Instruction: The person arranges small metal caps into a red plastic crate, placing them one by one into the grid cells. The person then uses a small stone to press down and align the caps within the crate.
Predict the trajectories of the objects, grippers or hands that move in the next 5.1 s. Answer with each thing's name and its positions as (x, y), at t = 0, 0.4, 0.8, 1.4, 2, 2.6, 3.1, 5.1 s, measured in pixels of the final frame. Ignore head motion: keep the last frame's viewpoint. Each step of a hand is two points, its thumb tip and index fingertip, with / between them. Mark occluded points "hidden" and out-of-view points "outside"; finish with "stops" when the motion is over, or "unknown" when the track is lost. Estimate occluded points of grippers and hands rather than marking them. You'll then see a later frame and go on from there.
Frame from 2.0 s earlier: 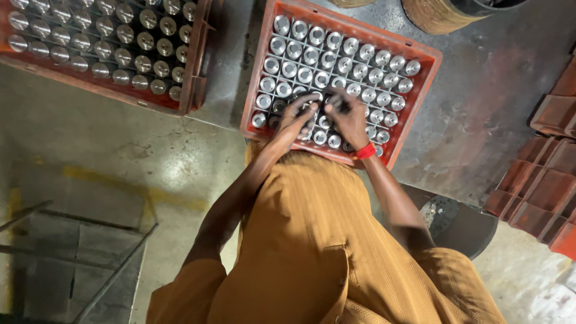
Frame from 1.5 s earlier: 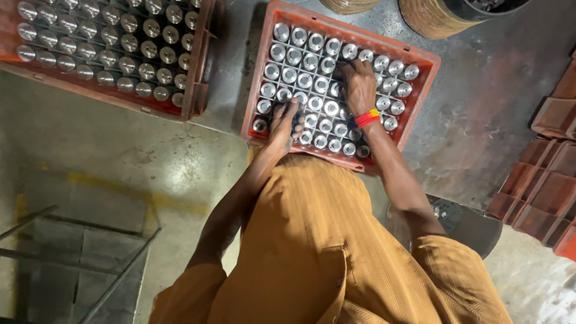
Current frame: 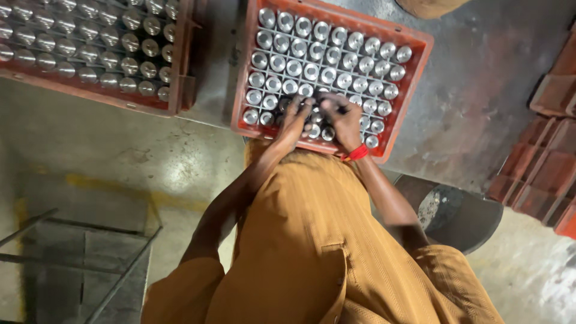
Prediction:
left hand: (309, 104)/(312, 100) (301, 103)/(303, 104) (317, 110)/(322, 102) (298, 95)/(304, 100) (295, 96)/(302, 97) (309, 101)/(308, 89) (297, 97)/(301, 95) (199, 74)/(181, 73)
right hand: (324, 103)/(324, 95) (342, 112)/(337, 100) (327, 111)/(326, 102) (342, 83)/(343, 73) (356, 62)/(358, 59) (323, 93)/(326, 81) (353, 43)/(355, 34) unknown

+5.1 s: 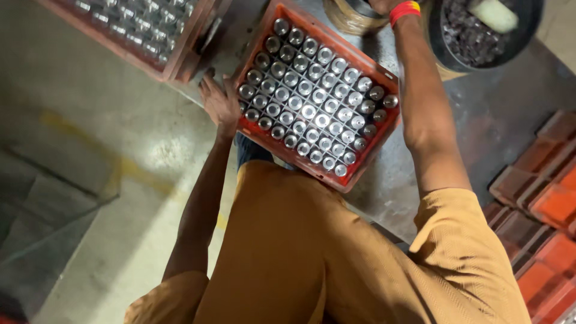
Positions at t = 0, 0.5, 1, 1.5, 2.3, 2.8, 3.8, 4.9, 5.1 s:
handful of small dark caps: hidden hidden hidden (315, 155) (296, 141) (313, 140) (310, 136) (304, 149) (306, 149)
left hand: (226, 68)/(211, 61) (220, 75)/(202, 72) (235, 80)/(220, 72) (322, 133)/(339, 143) (302, 127)/(307, 131) (323, 137)/(323, 136) (319, 123)/(323, 127) (313, 135)/(319, 140) (314, 133)/(319, 139)

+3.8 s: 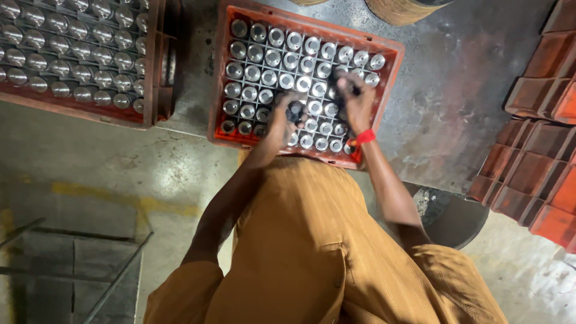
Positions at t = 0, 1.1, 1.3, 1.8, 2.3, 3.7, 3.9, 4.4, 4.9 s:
handful of small dark caps: (294, 112) (293, 126) (295, 125) (312, 123) (301, 124) (310, 125) (300, 121) (308, 119) (287, 122)
left hand: (299, 95)/(304, 97) (297, 109)/(305, 112) (298, 107)/(304, 111) (322, 118)/(325, 113) (309, 109)/(316, 114) (316, 110)/(321, 104) (304, 106)/(311, 109) (316, 113)/(320, 109) (289, 104)/(295, 107)
right hand: (336, 82)/(336, 76) (350, 120)/(351, 112) (341, 119)/(340, 107) (327, 126)/(330, 115) (353, 119)/(352, 106) (333, 112)/(331, 106) (359, 103)/(358, 91) (322, 121)/(326, 106) (352, 75)/(348, 65)

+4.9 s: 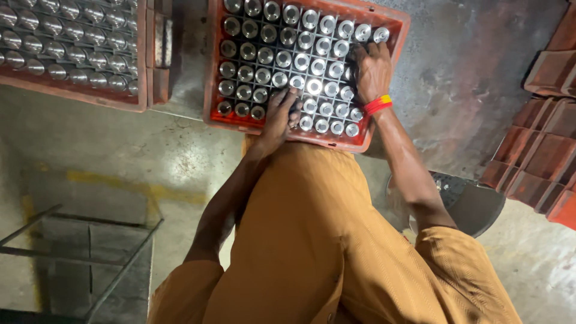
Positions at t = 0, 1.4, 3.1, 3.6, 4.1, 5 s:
handful of small dark caps: (292, 108) (301, 112) hidden (284, 78) (310, 104) (289, 96)
left hand: (294, 90)/(300, 92) (296, 94)/(305, 93) (253, 73)/(263, 77) (280, 64)/(296, 56) (315, 76)/(331, 75) (286, 79)/(294, 83)
right hand: (360, 57)/(356, 47) (314, 102)/(313, 91) unknown

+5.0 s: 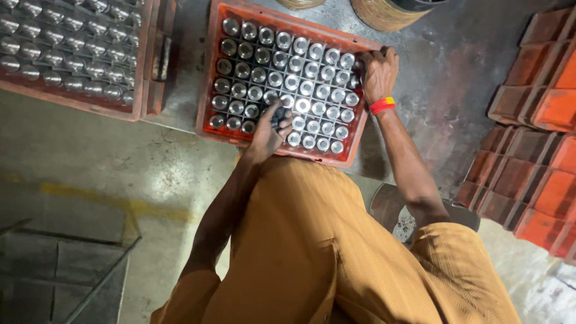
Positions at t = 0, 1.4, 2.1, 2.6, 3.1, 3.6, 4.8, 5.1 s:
pale cylindrical stone: hidden outside (376, 68) (369, 128) (360, 150) (379, 139) (378, 105) (372, 70)
left hand: (277, 101)/(285, 105) (266, 91)/(248, 84) (242, 65)/(214, 57) (219, 61)/(203, 54) (215, 82)/(200, 77) (211, 86)/(196, 80) (212, 86)/(200, 83) (212, 86)/(200, 83)

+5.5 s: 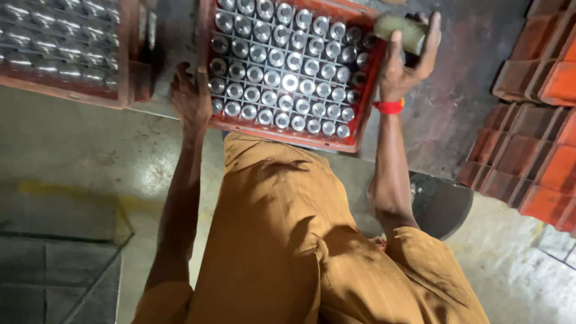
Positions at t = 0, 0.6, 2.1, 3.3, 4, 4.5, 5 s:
pale cylindrical stone: (401, 32) (379, 22) (352, 71) (322, 119) (323, 100) (297, 85) (294, 88)
left hand: (201, 67)/(187, 63) (208, 69)/(191, 64) (206, 67)/(193, 63) (209, 61)/(196, 57) (212, 58)/(194, 53) (217, 57)/(202, 55) (217, 57)/(202, 55)
right hand: (385, 35)/(413, 17) (372, 29)/(397, 7) (344, 75)/(361, 56) (314, 123)/(324, 109) (307, 110)/(315, 94) (289, 93)/(293, 73) (293, 92)/(299, 75)

